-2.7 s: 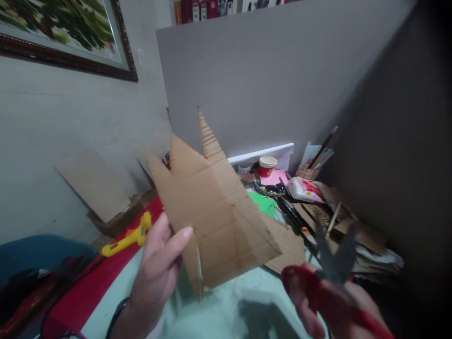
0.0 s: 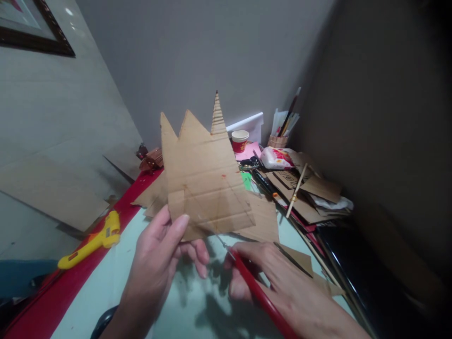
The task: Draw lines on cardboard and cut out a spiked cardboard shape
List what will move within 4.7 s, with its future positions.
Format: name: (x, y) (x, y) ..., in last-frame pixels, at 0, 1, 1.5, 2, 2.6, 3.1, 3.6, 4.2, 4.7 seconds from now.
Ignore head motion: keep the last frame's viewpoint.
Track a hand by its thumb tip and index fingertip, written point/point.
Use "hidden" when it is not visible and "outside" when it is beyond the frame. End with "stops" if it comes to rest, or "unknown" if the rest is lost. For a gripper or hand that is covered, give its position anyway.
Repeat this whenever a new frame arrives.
spiked cardboard shape: (203, 183) (205, 183) (203, 184) (199, 185) (209, 193) (205, 197) (207, 201) (199, 195) (208, 202)
red-handled scissors: (240, 264) (239, 262) (239, 261) (236, 261) (236, 263) (227, 266) (231, 264) (224, 258) (235, 270)
left hand: (196, 215)/(193, 218) (196, 215)/(192, 222) (194, 212)/(195, 212) (190, 215)/(191, 218) (197, 219)/(201, 225) (195, 217)/(198, 217) (200, 221)/(207, 222) (189, 215)/(197, 204) (197, 224)/(206, 213)

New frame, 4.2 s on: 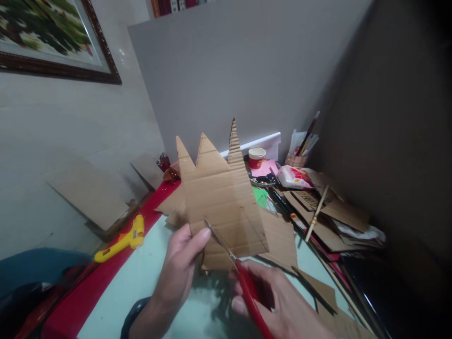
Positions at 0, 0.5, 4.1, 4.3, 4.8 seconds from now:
spiked cardboard shape: (220, 209) (229, 216) (227, 215) (221, 211) (184, 200)
red-handled scissors: (241, 273) (252, 287) (247, 283) (242, 279) (263, 264)
left hand: (212, 227)/(217, 217) (218, 236)/(226, 227) (212, 233)/(210, 258) (207, 229)/(206, 252) (185, 215)/(183, 221)
right hand: (229, 301)/(240, 297) (239, 290)/(254, 308) (231, 295)/(232, 319) (227, 306)/(238, 313) (239, 272)/(249, 275)

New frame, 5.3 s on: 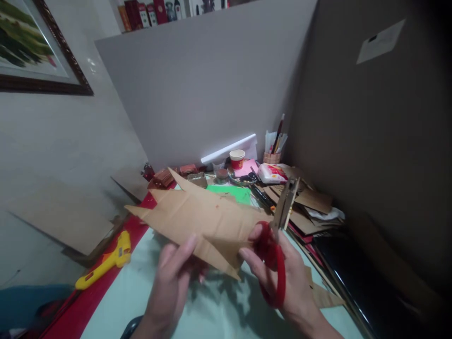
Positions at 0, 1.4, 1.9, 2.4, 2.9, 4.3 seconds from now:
spiked cardboard shape: (199, 221) (176, 208) (190, 210) (194, 210) (195, 210) (193, 216)
red-handled scissors: (274, 243) (241, 268) (235, 274) (234, 272) (233, 274) (263, 249)
left hand: (200, 236)/(198, 248) (178, 226)/(165, 245) (196, 235)/(183, 248) (200, 236)/(182, 253) (199, 235)/(181, 255) (190, 226)/(184, 236)
right hand: (237, 248)/(249, 242) (238, 299)/(235, 279) (235, 295)/(243, 305) (220, 290)/(246, 306) (218, 284)/(247, 296) (228, 256)/(236, 241)

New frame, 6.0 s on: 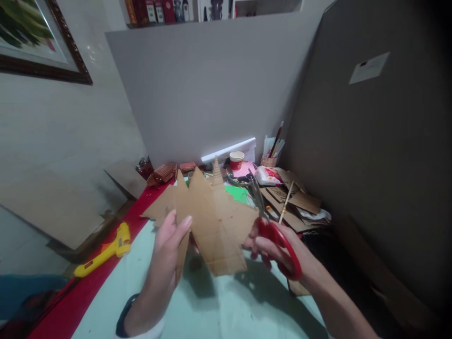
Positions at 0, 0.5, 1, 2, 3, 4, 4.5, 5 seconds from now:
spiked cardboard shape: (209, 218) (224, 208) (223, 206) (161, 202) (177, 203) (178, 205) (176, 206) (183, 209)
red-handled scissors: (272, 234) (275, 228) (277, 226) (239, 262) (234, 265) stops
left hand: (197, 215)/(191, 213) (206, 229)/(217, 227) (207, 229)/(220, 232) (187, 214)/(187, 220) (200, 220)/(201, 226) (201, 221)/(203, 231) (202, 221)/(202, 229) (210, 227)/(210, 239)
right hand: (249, 238)/(254, 246) (247, 234)/(254, 230) (251, 230)/(253, 226) (231, 276)/(231, 273) (217, 277)/(229, 279) (221, 271)/(240, 278) (217, 266)/(242, 281) (217, 267)/(237, 280)

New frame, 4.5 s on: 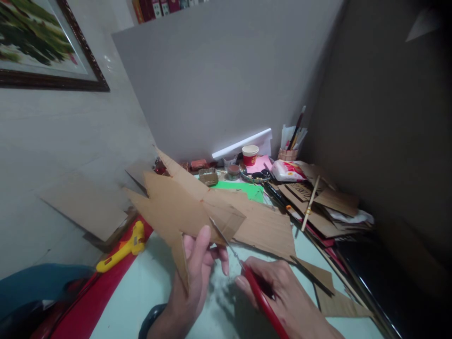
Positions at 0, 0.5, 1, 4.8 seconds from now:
spiked cardboard shape: (182, 208) (190, 211) (176, 222) (159, 219)
red-handled scissors: (249, 276) (250, 274) (247, 284) (240, 288)
left hand: (211, 224)/(211, 232) (220, 232)/(220, 244) (203, 231)/(203, 230) (173, 216)/(167, 205)
right hand: (229, 275)/(259, 295) (229, 277)/(252, 293) (227, 290)/(255, 307) (230, 318)/(254, 313)

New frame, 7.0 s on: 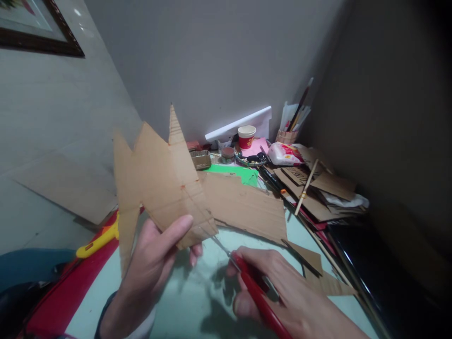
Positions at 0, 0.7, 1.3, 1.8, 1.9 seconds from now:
left hand: (200, 215)/(198, 215) (203, 218)/(200, 237) (202, 219)/(202, 234) (201, 217)/(203, 233) (202, 217)/(203, 228)
right hand: (226, 293)/(231, 285) (223, 293)/(243, 300) (223, 290)/(244, 295) (226, 273)/(260, 293) (226, 272)/(257, 292)

